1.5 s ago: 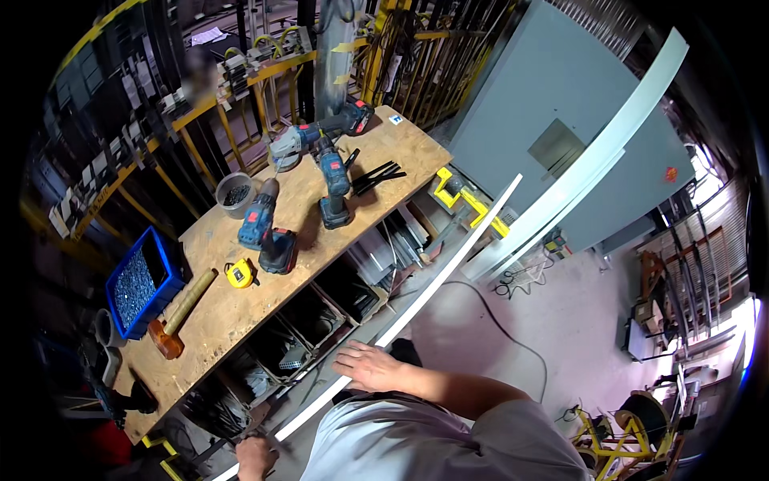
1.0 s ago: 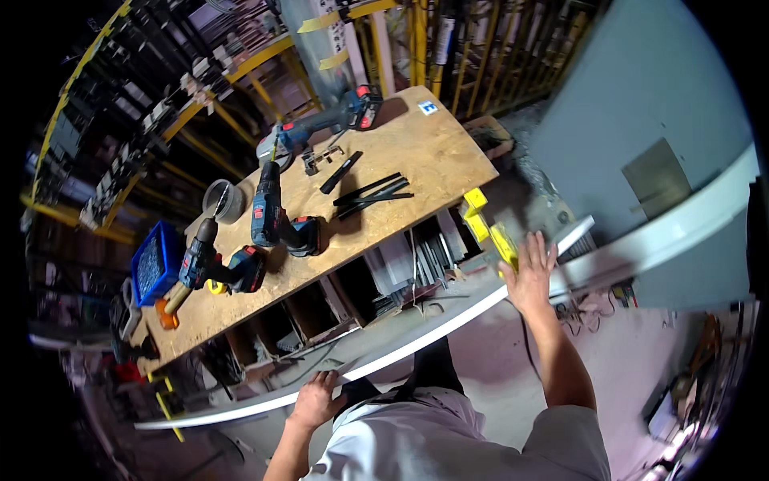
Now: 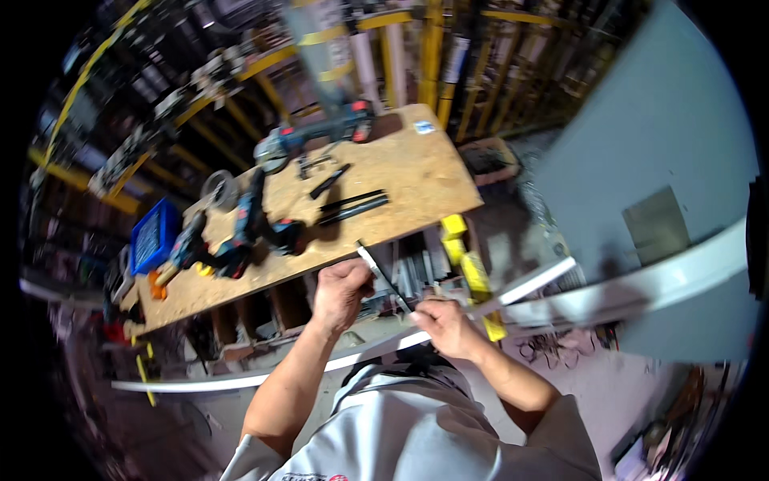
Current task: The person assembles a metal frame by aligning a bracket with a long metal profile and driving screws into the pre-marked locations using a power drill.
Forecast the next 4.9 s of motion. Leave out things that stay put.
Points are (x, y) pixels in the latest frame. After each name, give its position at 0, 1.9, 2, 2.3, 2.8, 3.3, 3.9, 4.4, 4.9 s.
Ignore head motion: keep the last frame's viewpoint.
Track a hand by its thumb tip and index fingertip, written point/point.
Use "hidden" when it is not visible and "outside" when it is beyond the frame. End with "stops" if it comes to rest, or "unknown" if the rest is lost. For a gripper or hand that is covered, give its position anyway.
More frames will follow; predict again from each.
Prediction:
long white metal profile: (288, 376) (303, 373) (305, 372) (311, 373) (310, 372) (304, 375) (292, 380) (280, 382) (296, 369)
black bracket strip: (388, 281) (452, 322) (453, 322) (462, 321) (468, 317) (462, 322) (461, 325) (465, 321) (449, 328)
left hand: (366, 267)/(374, 271) (432, 337)/(428, 323) (435, 337)/(431, 322) (441, 340)/(438, 328) (434, 340)/(432, 332) (427, 343)/(425, 335) (427, 347)/(427, 336) (436, 348)/(434, 336) (299, 340)/(295, 338)
right hand: (413, 316)/(417, 318) (477, 322)/(475, 312) (477, 323)/(475, 312) (489, 317)/(486, 301) (503, 309)/(501, 296) (502, 309)/(498, 297) (503, 309)/(500, 299) (509, 305)/(503, 294) (444, 286)/(437, 272)

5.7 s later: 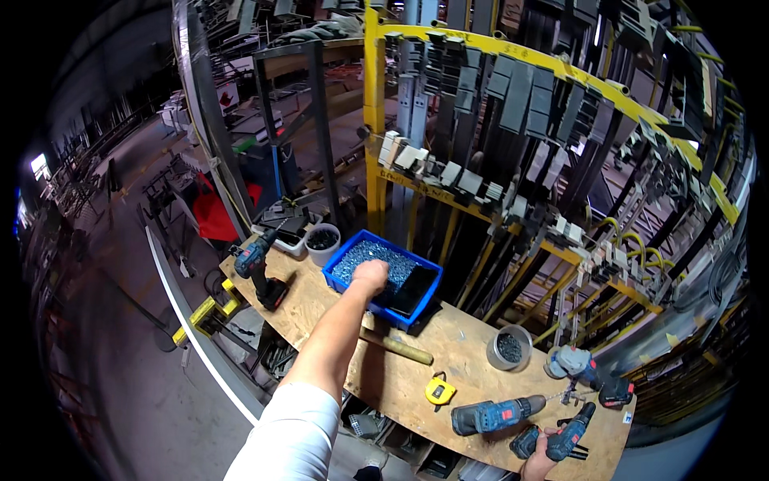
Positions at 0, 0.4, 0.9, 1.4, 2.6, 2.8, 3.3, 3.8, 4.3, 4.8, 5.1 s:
long white metal profile: (250, 416) (250, 416) (250, 416) (250, 416) (250, 416) outside outside outside outside outside outside
blue cordless drill with yellow bit: (570, 435) (597, 480) hidden hidden hidden hidden hidden hidden hidden hidden hidden
left hand: (380, 276)/(382, 276) (379, 281)/(378, 280) (338, 263)/(338, 273) outside outside outside outside outside stops
right hand: (541, 438)/(558, 428) (539, 461)/(552, 453) outside unknown

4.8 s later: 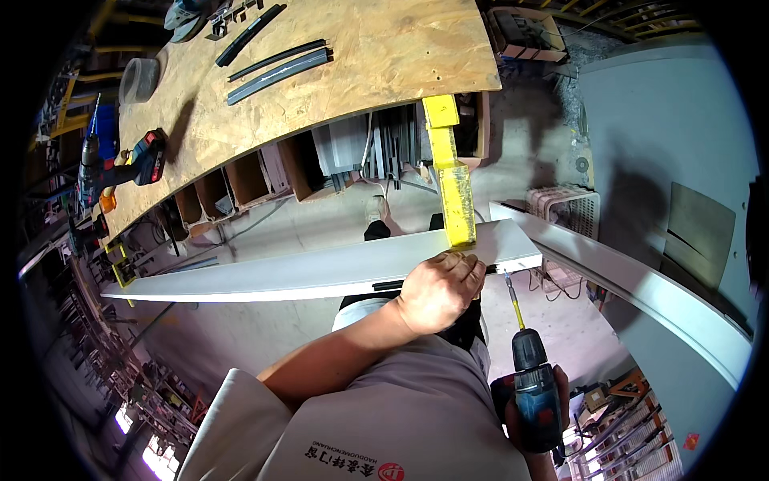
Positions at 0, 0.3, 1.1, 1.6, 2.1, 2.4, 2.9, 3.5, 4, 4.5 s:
black bracket strip: (435, 278) (435, 278) (435, 277) (437, 278) (441, 276) (443, 277) (455, 276) (466, 269) (466, 266) (470, 263)
blue cordless drill with yellow bit: (536, 397) (536, 395) (536, 397) (532, 403) (519, 402) (510, 398) (481, 398) (494, 382) (494, 381) (497, 376)
small silver screw: (506, 275) (504, 275) (503, 275) (501, 278) (490, 278) (493, 271) stops
left hand: (474, 282)/(478, 266) (473, 283)/(479, 265) (472, 284)/(478, 265) (473, 280)/(478, 264) (471, 280)/(479, 266) (465, 279)/(475, 266) (457, 277)/(465, 262) (461, 281)/(471, 265) stops
right hand: (506, 410)/(554, 376) (504, 408)/(555, 371) (508, 400)/(559, 370) (503, 413)/(554, 375) (495, 415)/(544, 369) (488, 417)/(535, 362) (480, 419)/(511, 355) (499, 416)/(518, 354) (503, 422)/(522, 349) (510, 416)/(521, 347)

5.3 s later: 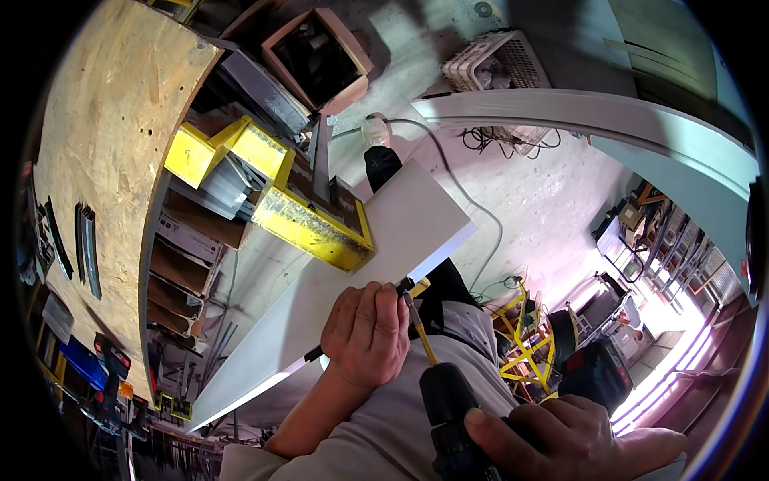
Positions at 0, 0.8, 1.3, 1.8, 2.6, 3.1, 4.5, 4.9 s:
long white metal profile: (240, 379) (233, 376) (240, 407) stops
black bracket strip: (359, 320) (349, 318) (355, 324) (346, 309) (341, 314) stops
blue cordless drill with yellow bit: (461, 438) (457, 427) (485, 452) (499, 408) (378, 439) (278, 463) (453, 440) (489, 438)
left hand: (397, 296)/(386, 280) (393, 294)/(386, 278) (402, 265)/(391, 259) (323, 312)/(309, 312) (237, 379)/(231, 373) (91, 350)/(91, 353) (340, 423)/(332, 424) (389, 440)/(382, 440)
right hand: (497, 458)/(476, 412) (513, 449)/(469, 403) (528, 443)/(485, 427) (493, 415)/(510, 396) (378, 436)/(360, 431) (263, 448)/(241, 433) (448, 446)/(447, 433) (475, 438)/(485, 432)

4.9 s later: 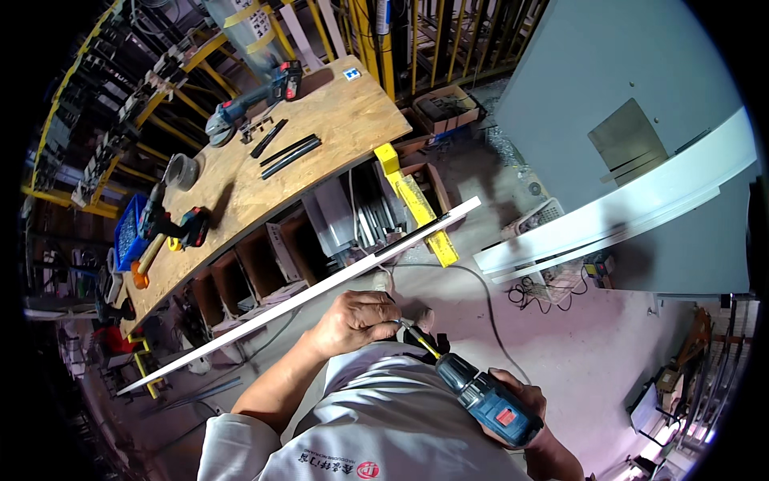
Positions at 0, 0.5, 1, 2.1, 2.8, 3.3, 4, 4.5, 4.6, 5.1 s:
long white metal profile: (267, 316) (267, 316) (254, 317) (261, 310) (263, 307) (272, 305) (275, 304) (257, 305) (252, 311) (246, 329)
black bracket strip: (413, 234) (413, 234) (416, 244) (444, 268) (461, 281) (473, 296) (488, 310) (483, 303) (476, 294) (459, 244)
blue cordless drill with yellow bit: (493, 404) (467, 368) (480, 316) (443, 306) (431, 328) (428, 337) (425, 334) (406, 306) (400, 287) (422, 315)
small silver screw: (401, 321) (388, 301) (403, 267) (391, 261) (393, 263) (395, 268) (394, 266) hidden hidden hidden
left hand: (400, 334)/(398, 319) (376, 308)/(384, 294) (383, 273)/(378, 255) (389, 279)/(384, 265) (388, 279)/(385, 264) (388, 281)/(384, 267) (388, 279)/(385, 267) (389, 276)/(387, 264) (391, 278)/(387, 264) (390, 272)/(388, 258)
right hand: (475, 416)/(488, 373) (468, 394)/(474, 343) (477, 347)/(487, 300) (441, 320)/(442, 270) (429, 328)/(423, 278) (420, 312)/(411, 274) (417, 297)/(401, 263) (416, 304)/(398, 257) (421, 302)/(399, 252) (444, 346)/(443, 310)

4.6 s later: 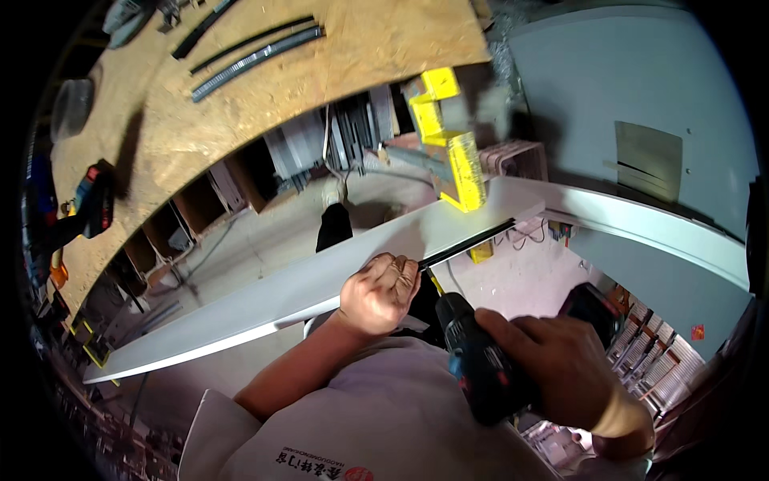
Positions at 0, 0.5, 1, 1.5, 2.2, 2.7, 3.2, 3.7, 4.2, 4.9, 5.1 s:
long white metal profile: (210, 328) (204, 340) (178, 360) (174, 339) (206, 307) (219, 304) (165, 330) (145, 343) (140, 357) stops
black bracket strip: (465, 245) (448, 170) (484, 167) (520, 164) (520, 164) (520, 164) hidden hidden hidden hidden hidden
black bracket strip: (249, 40) (249, 40) (249, 40) (249, 40) (242, 41) (206, 275) (207, 348) (141, 355) (136, 364) (141, 363) (133, 365)
blue cordless drill with yellow bit: (481, 361) (518, 414) hidden (54, 207) stops
left hand: (412, 273)/(415, 261) (407, 258)/(406, 238) (237, 343)/(230, 342) (186, 356)/(164, 335) (159, 348)/(152, 344) (179, 337)/(176, 337) (199, 328)/(189, 320) (157, 349)/(148, 342) (141, 364)/(133, 353) (141, 364)/(135, 358) (135, 366)/(129, 362)
right hand: (507, 386)/(488, 317) (498, 396)/(509, 369) (268, 442)/(217, 439) (119, 163)/(122, 133) (269, 26)/(269, 26) (216, 266)/(223, 239) (228, 347)/(224, 338) (156, 357)/(147, 354) (152, 356)/(144, 353) (167, 353)/(152, 346) (158, 358)/(148, 353)

